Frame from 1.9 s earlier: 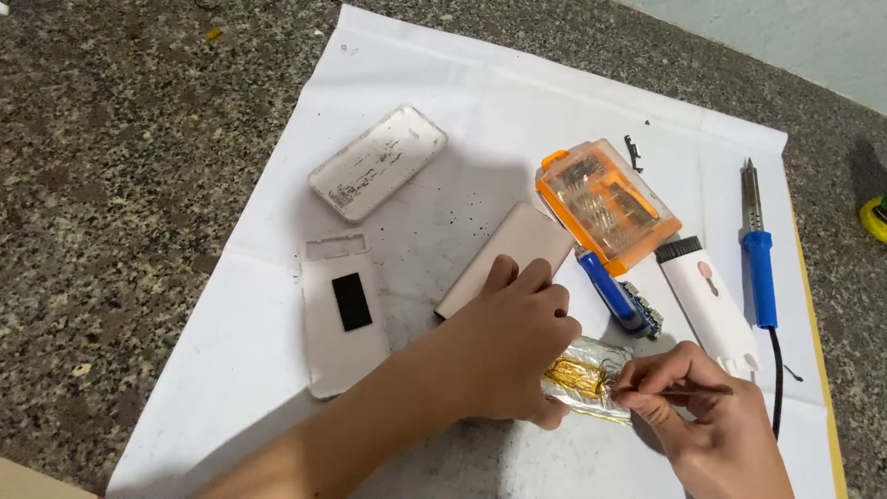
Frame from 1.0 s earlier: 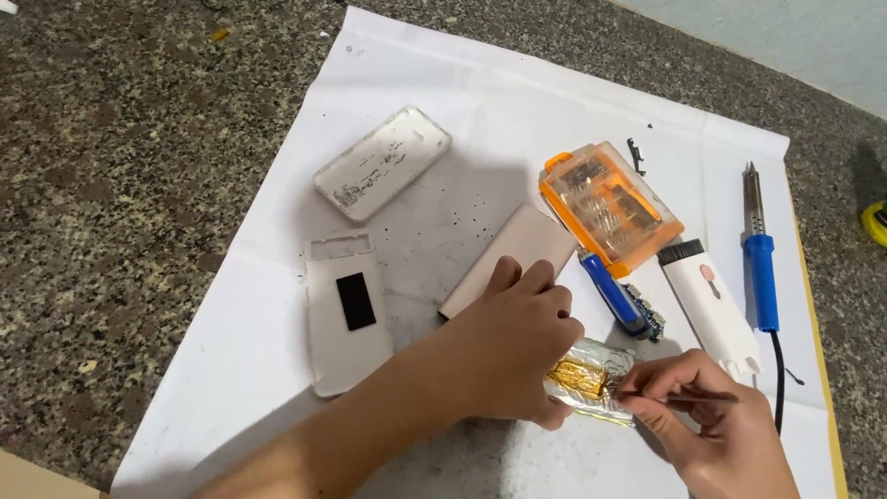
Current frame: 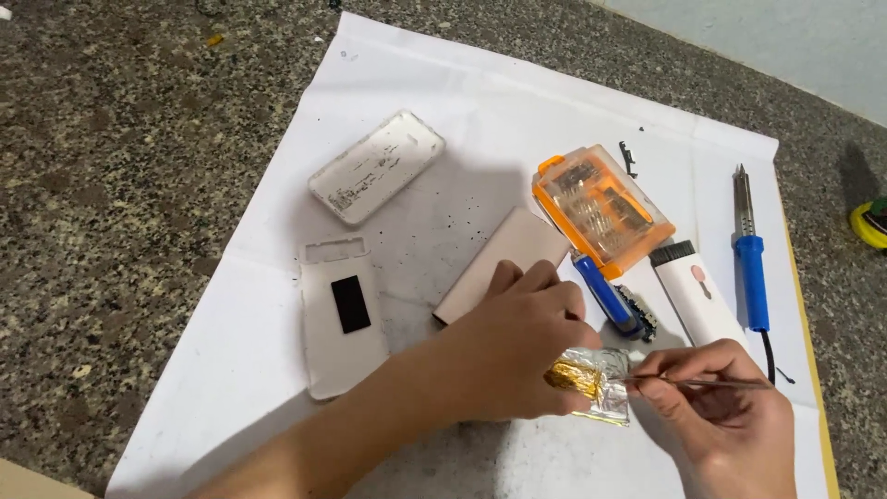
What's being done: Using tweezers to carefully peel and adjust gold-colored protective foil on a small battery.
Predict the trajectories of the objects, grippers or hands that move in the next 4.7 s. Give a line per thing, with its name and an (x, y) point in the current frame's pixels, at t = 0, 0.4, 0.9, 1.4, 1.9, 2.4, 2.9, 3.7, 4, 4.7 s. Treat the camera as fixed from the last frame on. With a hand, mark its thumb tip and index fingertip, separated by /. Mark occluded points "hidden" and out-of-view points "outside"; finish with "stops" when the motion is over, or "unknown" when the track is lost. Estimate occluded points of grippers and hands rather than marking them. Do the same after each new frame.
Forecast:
metal tweezers: (697, 383) (706, 390) (727, 388) (672, 390) (668, 393) (666, 389) (672, 390) (663, 396) (664, 394) (694, 394)
left hand: (582, 405)/(592, 355) (618, 406)/(621, 388) (600, 362)/(586, 365) (453, 218)/(463, 237) (459, 224)/(464, 231) (570, 330)/(528, 318) (578, 361)/(571, 322) (554, 425)/(544, 350) (556, 423)/(547, 348) (587, 418)/(590, 389)
right hand: (645, 381)/(668, 386) (666, 395)/(696, 385) (689, 385)/(723, 389) (629, 399)/(646, 392) (624, 402)/(644, 398) (619, 395)/(643, 396) (632, 394)/(654, 393) (624, 399)/(641, 403) (621, 395)/(641, 398) (647, 399)/(684, 391)

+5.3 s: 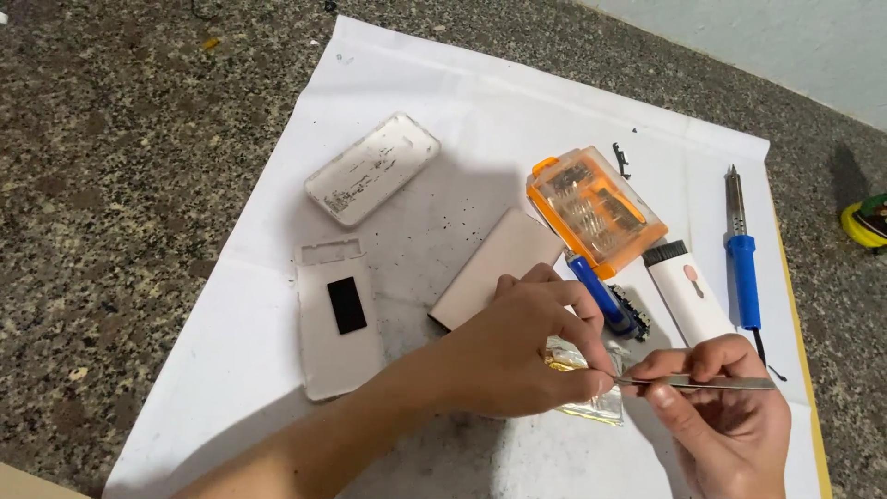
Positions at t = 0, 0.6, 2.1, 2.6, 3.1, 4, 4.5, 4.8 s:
metal tweezers: (696, 381) (680, 373) (640, 391) (637, 393) (635, 388) (647, 387) (640, 390) (636, 391)
silver battery with gold foil: (567, 363) (567, 363) (569, 381) stops
left hand: (609, 384)/(604, 395) (449, 228)/(458, 233) (554, 429)/(534, 355) stops
right hand: (655, 390)/(695, 382) (636, 381)/(658, 370) (592, 397)/(607, 387) (589, 392)/(600, 389) (586, 389)/(600, 391) (606, 384)/(619, 388) (594, 391)/(606, 389) (590, 391)/(602, 389)

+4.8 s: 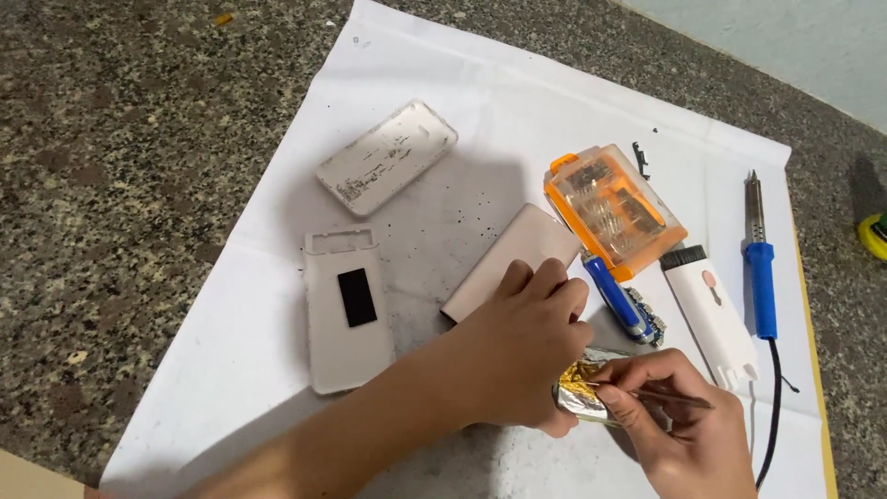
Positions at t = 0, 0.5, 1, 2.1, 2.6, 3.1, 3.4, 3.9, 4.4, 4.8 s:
metal tweezers: (649, 395) (653, 391) (675, 390) (653, 394) (652, 399) (657, 400) (653, 399) (646, 387) stops
right hand: (601, 394)/(614, 391) (605, 393)/(618, 391) (631, 389)/(650, 387) (608, 394)/(622, 386) (604, 398)/(617, 395) (611, 393)/(625, 393) (606, 391)/(618, 393) (605, 383)/(612, 392) (610, 380)/(622, 386) (605, 383)/(617, 386)

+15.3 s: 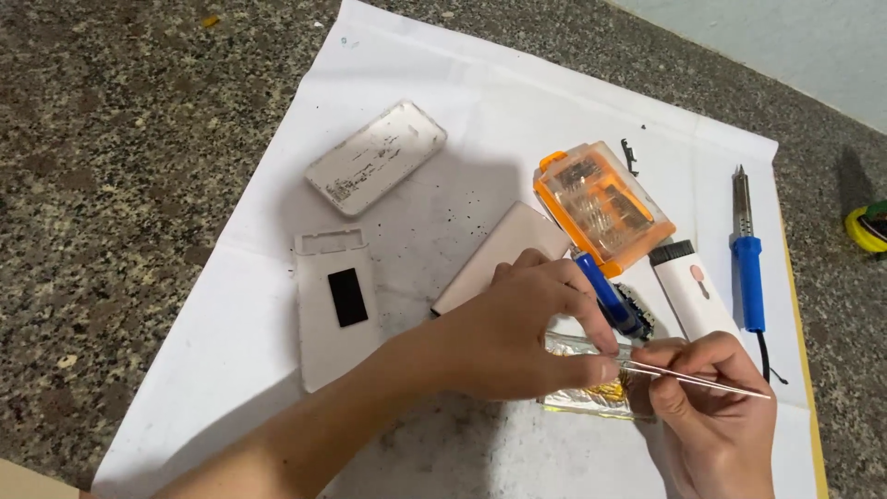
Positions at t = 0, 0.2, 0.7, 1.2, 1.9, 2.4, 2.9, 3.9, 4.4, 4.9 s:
metal tweezers: (693, 378) (691, 382) (698, 365) (668, 371) (658, 367) (652, 367) (654, 371) (642, 381) (634, 378) (635, 382)
silver battery with gold foil: (593, 384) (593, 384) (593, 384) (593, 384) (587, 376) (586, 377) (589, 377) (580, 375) stops
left hand: (610, 374)/(613, 365) (608, 367)/(603, 369) (570, 293)/(556, 300) (480, 241)/(499, 230) (550, 424)/(541, 346) (552, 427)/(543, 347) (555, 424)/(550, 345) stops
right hand: (660, 381)/(677, 377) (654, 381)/(676, 382) (657, 365)/(675, 363) (633, 376)/(642, 377) (618, 374)/(636, 363) (614, 378)/(630, 371) (608, 375)/(631, 372) (597, 379)/(619, 379) (591, 373)/(619, 381) (592, 376)/(612, 384)

